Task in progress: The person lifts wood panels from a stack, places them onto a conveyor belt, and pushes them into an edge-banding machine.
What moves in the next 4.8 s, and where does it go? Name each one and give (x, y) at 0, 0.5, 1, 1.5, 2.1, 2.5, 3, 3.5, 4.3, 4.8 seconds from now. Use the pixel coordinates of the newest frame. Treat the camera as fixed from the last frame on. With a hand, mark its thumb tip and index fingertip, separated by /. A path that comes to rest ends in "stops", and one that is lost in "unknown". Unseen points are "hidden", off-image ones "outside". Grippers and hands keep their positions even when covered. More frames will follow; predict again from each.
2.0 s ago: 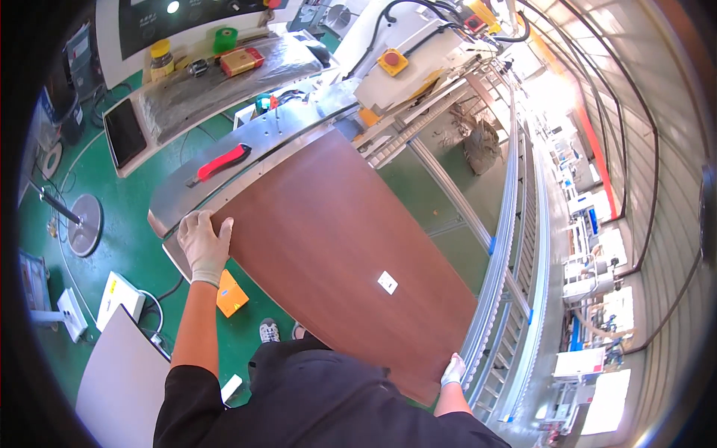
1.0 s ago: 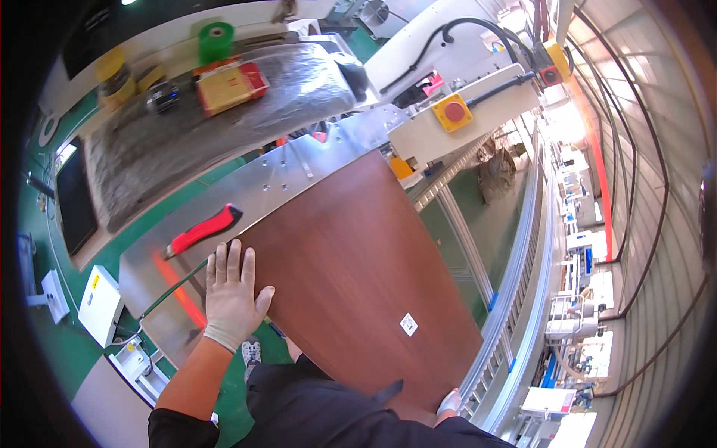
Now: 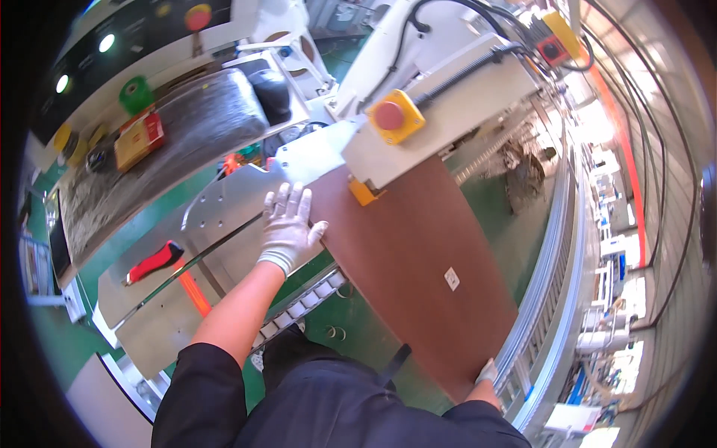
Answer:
reddish-brown wood panel: (420, 258) (453, 243) (517, 253) (517, 253) hidden hidden hidden hidden hidden hidden
left hand: (320, 224)/(303, 192) (304, 215)/(292, 188) (276, 230)/(269, 213) (188, 362)/(167, 337) (204, 439)/(183, 437) outside outside outside outside unknown
right hand: (492, 357)/(489, 365) (484, 356)/(477, 360) (346, 354)/(344, 352) (357, 348)/(354, 349) (267, 339)/(265, 337) (193, 376)/(199, 376) (149, 388)/(153, 386) (171, 384)/(178, 375) outside outside

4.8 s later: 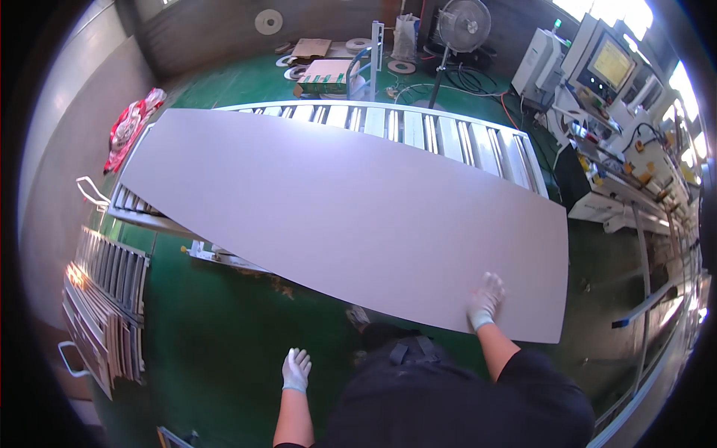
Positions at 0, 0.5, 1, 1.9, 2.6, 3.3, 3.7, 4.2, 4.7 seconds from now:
long light grey wood panel: (342, 207) (313, 207) (298, 204) (281, 257) (268, 255) (312, 282) (399, 328) (509, 360) (564, 371)
left hand: (291, 350)/(298, 348) (276, 294)/(292, 303) (242, 257)/(256, 262) (201, 296)/(228, 300) (175, 262)/(191, 261) (206, 244)/(223, 251) (287, 248)/(303, 257) (417, 284)/(422, 291) (497, 315)/(500, 320)
right hand: (475, 290)/(491, 276) (346, 168)/(358, 152) (341, 136)/(356, 135) (322, 187)/(344, 197) (331, 213)/(350, 222) (414, 289)/(428, 302) (508, 354)/(504, 366) (569, 392)/(560, 402) (600, 405)/(592, 414)

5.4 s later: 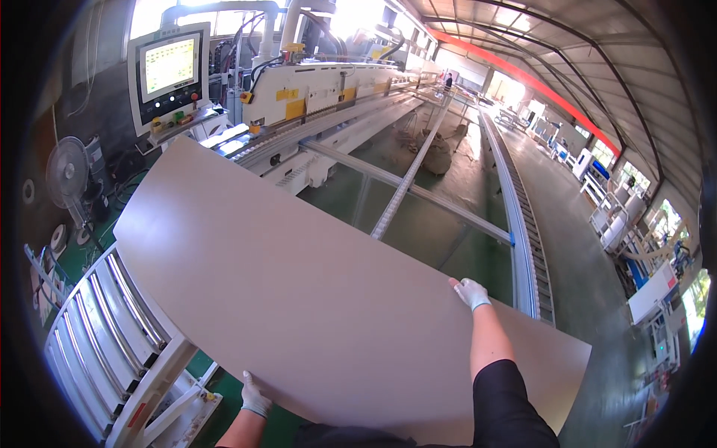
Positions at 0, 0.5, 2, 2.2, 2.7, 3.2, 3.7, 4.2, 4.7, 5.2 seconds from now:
long light grey wood panel: (342, 330) (376, 291) (363, 219) (336, 201) (258, 173) (241, 163) (243, 163) (262, 151) (285, 133) (323, 163)
left hand: (244, 371)/(258, 369) (264, 347)/(280, 344) (251, 280)/(251, 282) (220, 247)/(204, 242) (178, 207)/(171, 199) (176, 187)/(176, 181) (186, 179)/(187, 173) (195, 175)/(196, 169) (220, 160)/(220, 156) (234, 154)/(234, 151)
right hand: (451, 282)/(461, 289) (455, 262)/(464, 269) (442, 242)/(448, 238) (431, 237)/(439, 232) (405, 268)/(415, 264) (362, 298)/(379, 303) (356, 285)/(371, 289) (351, 268)/(365, 270) (364, 230)/(375, 232) (362, 204)/(372, 202)

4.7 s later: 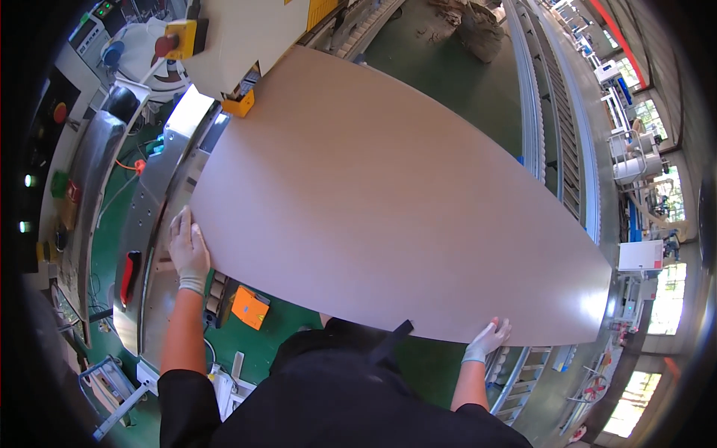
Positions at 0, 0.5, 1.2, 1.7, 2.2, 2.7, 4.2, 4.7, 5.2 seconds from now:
long light grey wood panel: (398, 213) (420, 155) (297, 249) stops
left hand: (193, 226)/(186, 207) (214, 185)/(209, 173) (186, 355)/(155, 341) (189, 352)/(156, 337) (175, 357)/(154, 341) (183, 357)/(158, 338) (134, 366)/(130, 343) unknown
right hand: (496, 324)/(505, 320) (492, 265)/(504, 258) (241, 266)/(230, 253) (221, 245)/(232, 229) (214, 261)/(226, 256) (210, 262)/(226, 259) (212, 262)/(228, 261) (205, 258)/(221, 259) (217, 248)/(228, 244)

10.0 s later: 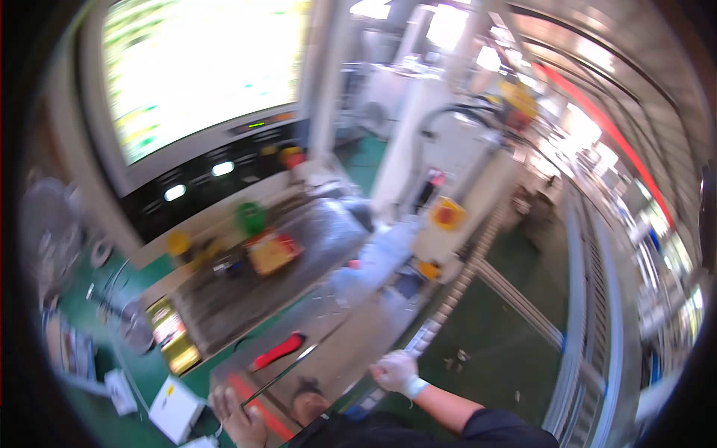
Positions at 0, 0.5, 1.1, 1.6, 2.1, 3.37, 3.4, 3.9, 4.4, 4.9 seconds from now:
left hand: (252, 409)/(229, 391) (248, 407)/(225, 386) (246, 407)/(226, 389) (271, 423)/(250, 408) (292, 436)/(265, 425) outside outside outside outside outside/(241, 442)
right hand: (374, 368)/(384, 374) (375, 371)/(383, 376) (371, 370)/(380, 375) (368, 358)/(379, 363) (380, 344)/(389, 348) (371, 355)/(378, 351) (371, 356)/(379, 352) (377, 354)/(381, 353) stops

